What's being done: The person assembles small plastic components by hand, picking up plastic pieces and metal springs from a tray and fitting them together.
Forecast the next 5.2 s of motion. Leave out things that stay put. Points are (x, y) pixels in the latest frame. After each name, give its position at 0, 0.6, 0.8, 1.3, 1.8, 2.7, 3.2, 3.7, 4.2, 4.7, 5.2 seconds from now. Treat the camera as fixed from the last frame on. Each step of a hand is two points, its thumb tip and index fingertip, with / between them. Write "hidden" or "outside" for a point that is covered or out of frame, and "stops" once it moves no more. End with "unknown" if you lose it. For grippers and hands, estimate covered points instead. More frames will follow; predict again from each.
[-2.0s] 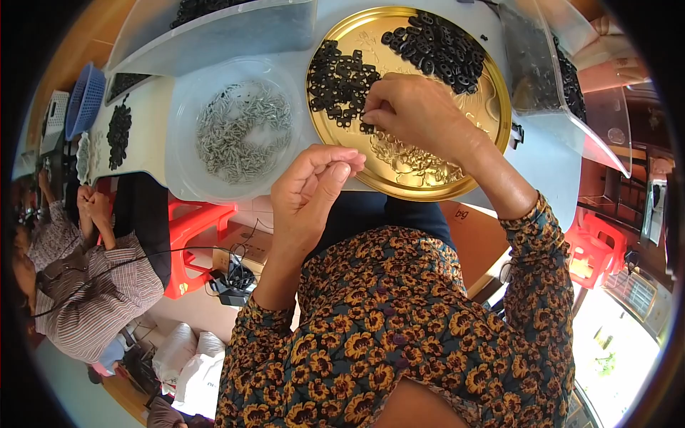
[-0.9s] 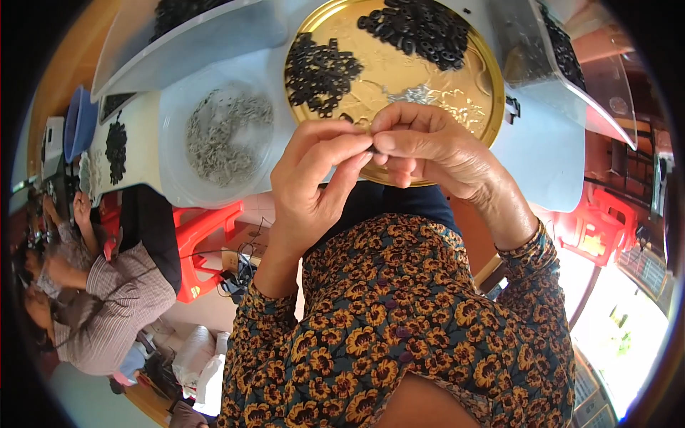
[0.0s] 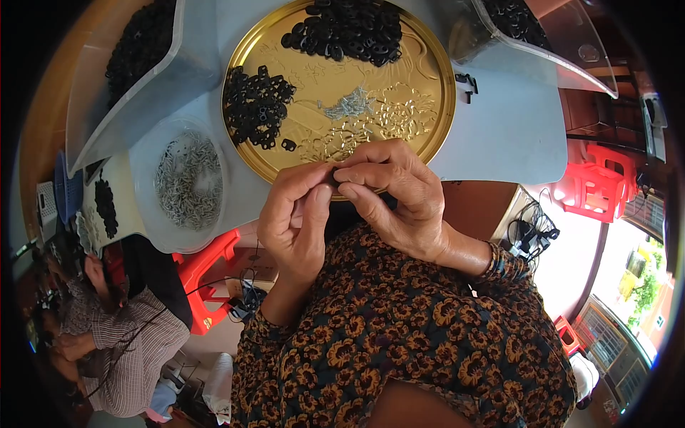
small black plastic frame piece: (333, 178) (305, 170) (313, 171) (317, 162) (322, 157) (324, 154) (312, 150) stops
left hand: (327, 190)/(323, 169) (300, 177)/(295, 162) (307, 177)/(303, 165) (313, 173)/(310, 156) (316, 168)/(314, 150) (319, 167)/(320, 150) (307, 162)/(305, 146) (311, 162)/(308, 146) unknown
right hand: (347, 191)/(347, 174) (431, 125)/(427, 116) (424, 124)/(420, 116) (418, 114)/(424, 113) (347, 157)/(338, 135) (342, 145)/(332, 128) (334, 150)/(323, 126) (335, 152)/(323, 126) (336, 148)/(324, 122) (334, 149)/(323, 123) (334, 153)/(319, 127)

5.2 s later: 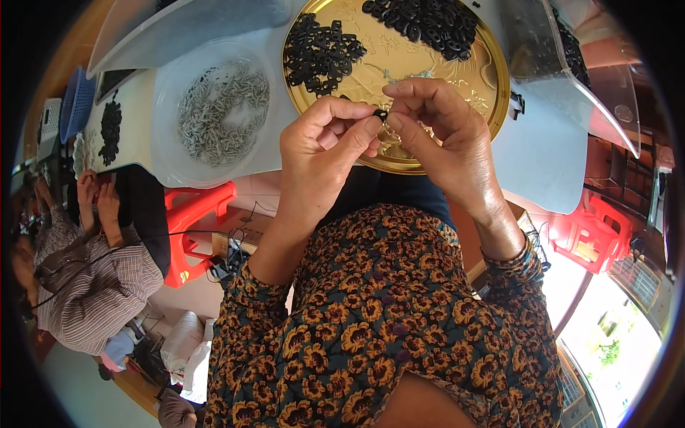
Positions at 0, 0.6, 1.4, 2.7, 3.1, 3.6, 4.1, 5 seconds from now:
small black plastic frame piece: (380, 114) (375, 110) (375, 110) (368, 111) (374, 110) (361, 98) (363, 101) (364, 90)
black oval plastic shell: hidden hidden hidden (412, 45) (409, 43) (395, 50) (389, 69) (394, 90)
left hand: (372, 123)/(370, 112) (369, 119)/(368, 108) (368, 117)/(367, 107) (362, 118)/(362, 110) (367, 116)/(367, 108) (356, 105)/(358, 91) (357, 108)/(360, 90) (355, 97)/(358, 88)
right hand: (396, 121)/(391, 91) (392, 118)/(391, 92) (394, 121)/(398, 113) (432, 60)/(429, 48) (416, 45)/(422, 41) (403, 62)/(405, 43) (402, 78)/(389, 53) (401, 98)/(393, 83)

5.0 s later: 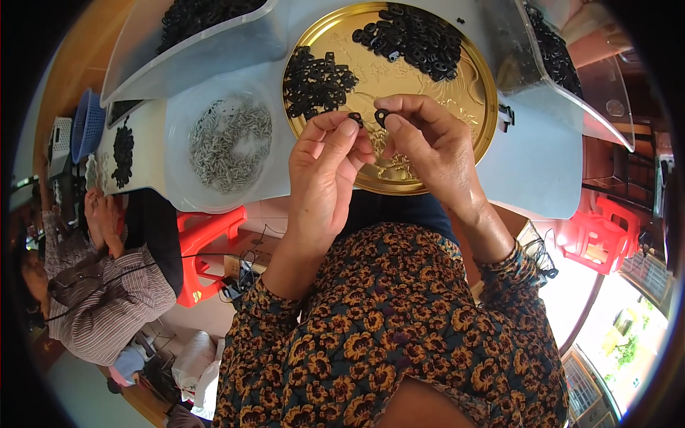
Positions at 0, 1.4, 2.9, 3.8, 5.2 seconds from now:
small black plastic frame piece: (355, 119) (370, 127) (357, 146) hidden hidden
black oval plastic shell: (382, 117) (379, 117) (357, 143) hidden hidden
left hand: (347, 126)/(350, 117) (362, 129)/(365, 125) (366, 150)/(369, 124) unknown
right hand: (390, 124)/(382, 110) (392, 121)/(383, 104) (385, 137)/(374, 99) (412, 66)/(402, 53) (390, 123)/(374, 119)

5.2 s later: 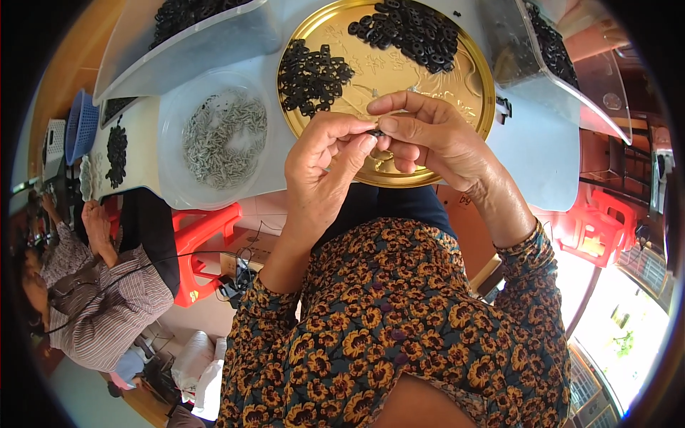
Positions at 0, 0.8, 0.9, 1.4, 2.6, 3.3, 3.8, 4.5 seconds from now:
small black plastic frame piece: (375, 133) (355, 142) (352, 141) (338, 152) (344, 146) (350, 141) (355, 138) (369, 127)
left hand: (369, 140)/(372, 122) (352, 151)/(352, 140) (350, 151)/(350, 140) (331, 158)/(332, 146) (335, 152)/(340, 142) unknown
right hand: (390, 117)/(374, 113) (399, 107)/(398, 100) (403, 96)/(402, 89) (455, 106)/(456, 101) (410, 129)/(411, 123) (415, 129)/(409, 118) (413, 129)/(405, 121) (395, 114)/(388, 100)

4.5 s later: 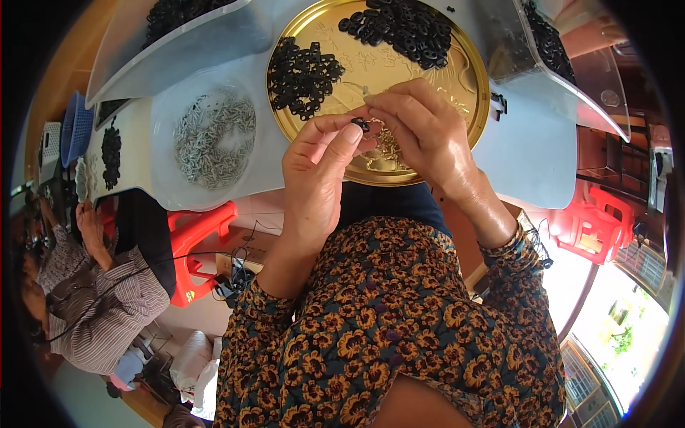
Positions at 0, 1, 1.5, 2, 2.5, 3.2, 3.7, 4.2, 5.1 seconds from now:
right hand: (386, 111)/(379, 96) (378, 112)/(373, 114) (375, 121)/(376, 119) (383, 113)/(383, 114) (376, 114)/(379, 117) (378, 108)/(378, 115) (375, 111)/(377, 116) (372, 114)/(378, 115) (384, 114)/(385, 102)

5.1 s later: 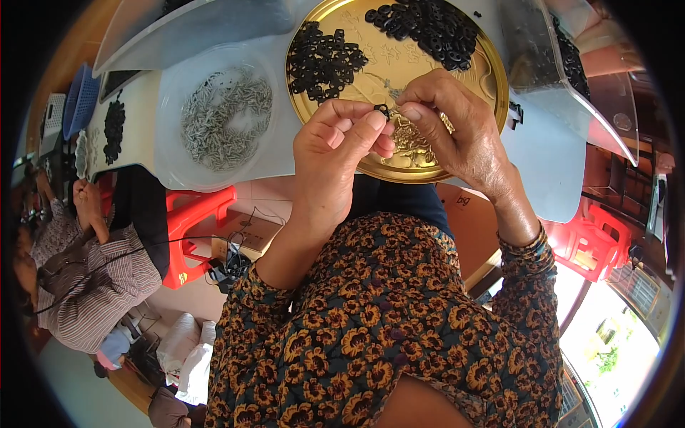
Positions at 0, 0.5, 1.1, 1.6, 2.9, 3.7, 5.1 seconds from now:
tiny metal spring: (396, 107) (399, 117) (388, 106) (394, 113) (389, 105) (388, 122) (391, 107)
left hand: (377, 116)/(378, 114) (383, 122)/(384, 118) (376, 113)/(378, 112) (379, 116)/(380, 111) (377, 106)/(378, 101) (376, 126)/(376, 121) (363, 125)/(360, 110)
right hand: (408, 110)/(410, 98) (406, 122)/(413, 112) (404, 112)/(404, 100) (408, 118)/(410, 109) (401, 111)/(403, 108) (398, 129)/(398, 125) (401, 114)/(395, 110)

